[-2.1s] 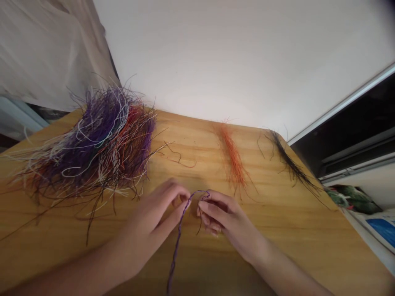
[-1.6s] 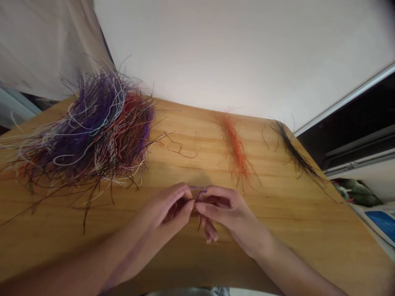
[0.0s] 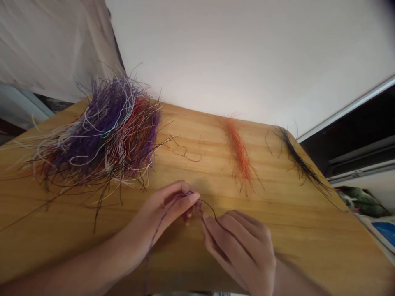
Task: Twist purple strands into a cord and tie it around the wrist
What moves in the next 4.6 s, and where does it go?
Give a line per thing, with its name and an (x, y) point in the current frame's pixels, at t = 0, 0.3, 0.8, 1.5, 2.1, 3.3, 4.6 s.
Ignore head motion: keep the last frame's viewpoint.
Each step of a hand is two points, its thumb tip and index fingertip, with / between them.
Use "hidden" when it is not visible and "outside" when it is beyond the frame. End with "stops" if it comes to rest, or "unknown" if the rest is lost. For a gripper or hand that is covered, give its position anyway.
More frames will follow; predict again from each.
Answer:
twisted purple cord: (158, 228) (184, 213) (192, 227) (173, 229) (192, 239) (185, 233) (206, 227)
left hand: (202, 195)/(197, 209) (200, 196)/(194, 206) (203, 198)/(196, 210) (201, 198)/(199, 202) (200, 202)/(200, 208) (198, 201)/(192, 211) (203, 203)/(196, 216)
right hand: (208, 232)/(199, 226) (198, 243)/(198, 250) (202, 203)/(205, 219) (210, 199)/(215, 215) (206, 202)/(209, 209) (203, 204)/(202, 207) (212, 202)/(208, 204)

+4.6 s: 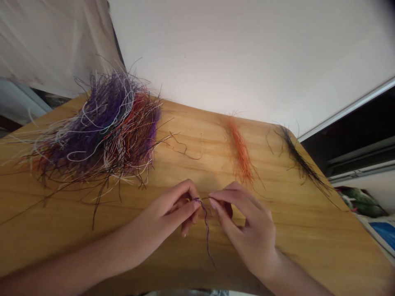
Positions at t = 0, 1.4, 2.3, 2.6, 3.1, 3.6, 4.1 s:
twisted purple cord: (207, 225) (200, 230) (202, 239) (191, 238) (225, 225) (192, 181) (205, 152)
left hand: (203, 201)/(196, 213) (205, 206)/(200, 209) (204, 206)/(200, 211) (194, 200)/(196, 207) (204, 266)/(213, 257) (185, 172)/(194, 165) (191, 198)/(205, 202)
right hand: (213, 200)/(209, 201) (205, 210)/(218, 232) (204, 204)/(208, 221) (207, 200)/(210, 218) (214, 191)/(212, 212) (193, 226)/(202, 250) (209, 198)/(211, 217)

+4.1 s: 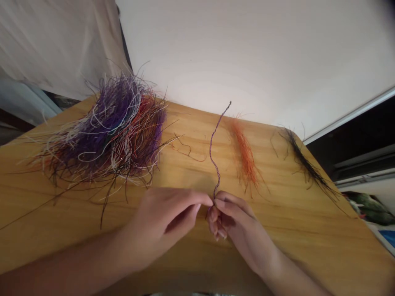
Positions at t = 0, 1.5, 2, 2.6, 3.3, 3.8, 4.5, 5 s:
twisted purple cord: (211, 155) (171, 159) (151, 193) (147, 196) (156, 223) (151, 220) (151, 207) (151, 197)
left hand: (197, 201)/(211, 204) (210, 204)/(198, 217) (209, 197)/(199, 210) (205, 196)/(193, 213) (211, 202)/(202, 219) (216, 200)/(200, 216) (210, 198)/(199, 216) (205, 201)/(202, 208)
right hand: (215, 200)/(216, 220) (201, 217)/(204, 216) (217, 200)/(217, 210) (209, 205)/(210, 211) (216, 199)/(208, 200) (214, 227)/(199, 223) (207, 210)/(203, 222) (213, 207)/(213, 223)

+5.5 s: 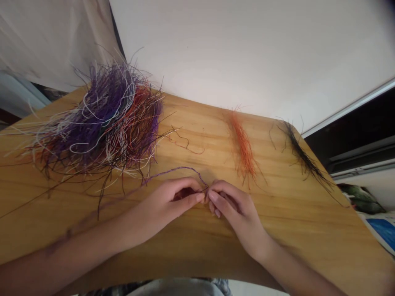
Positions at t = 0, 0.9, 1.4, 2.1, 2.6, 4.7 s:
twisted purple cord: (154, 177) (163, 186) (169, 196) (162, 194) (160, 212) (181, 229)
left hand: (207, 196)/(204, 205) (200, 209)/(199, 219) (205, 190)/(202, 209) (212, 197)/(210, 217) (210, 207)/(200, 216) (213, 201)/(199, 221)
right hand: (210, 192)/(210, 206) (212, 185)/(215, 194) (212, 187)/(214, 198) (212, 189)/(214, 200) (207, 197)/(210, 207) (225, 211)/(224, 240)

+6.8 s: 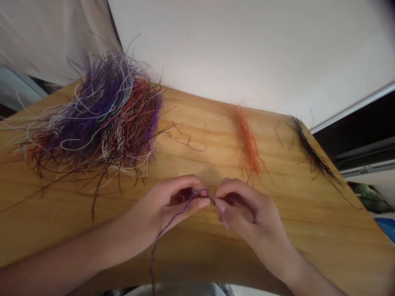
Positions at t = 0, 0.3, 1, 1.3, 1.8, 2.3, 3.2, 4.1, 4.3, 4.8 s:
twisted purple cord: (169, 223) (174, 232) (184, 223) (159, 204) (161, 214) (156, 216) (157, 211) (163, 217) (161, 217) (179, 227)
left hand: (213, 202)/(204, 210) (210, 212)/(200, 219) unknown
right hand: (217, 203)/(219, 209) (209, 208)/(213, 219) (219, 196)/(220, 210) (218, 196)/(218, 209) (210, 196)/(209, 204) (207, 201)/(210, 201) (207, 204)/(204, 206) (211, 203)/(212, 214) (210, 207)/(209, 216) (220, 201)/(211, 197)

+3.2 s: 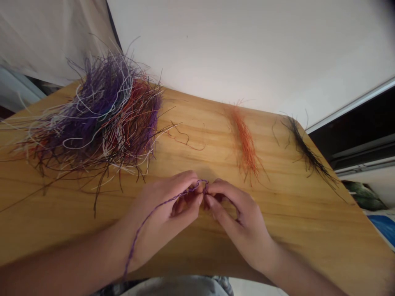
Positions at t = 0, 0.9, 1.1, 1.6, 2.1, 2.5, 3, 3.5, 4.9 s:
twisted purple cord: (157, 206) (163, 212) (162, 212) (179, 222) (179, 225) (178, 223) (176, 221) (178, 220) (174, 211)
left hand: (197, 194)/(197, 203) (204, 193)/(202, 203) (207, 194)/(201, 208) (212, 189)/(203, 201) (213, 188)/(209, 197) (210, 190)/(207, 201) (216, 194)/(208, 198) (205, 200)/(201, 204) (194, 198)/(202, 198)
right hand: (206, 200)/(203, 202) (210, 199)/(211, 209) (209, 202)/(208, 210) (219, 197)/(209, 193) (211, 213)/(206, 219) (222, 197)/(220, 193) (220, 200)/(214, 198) (210, 198)/(209, 203) (211, 191)/(212, 203)

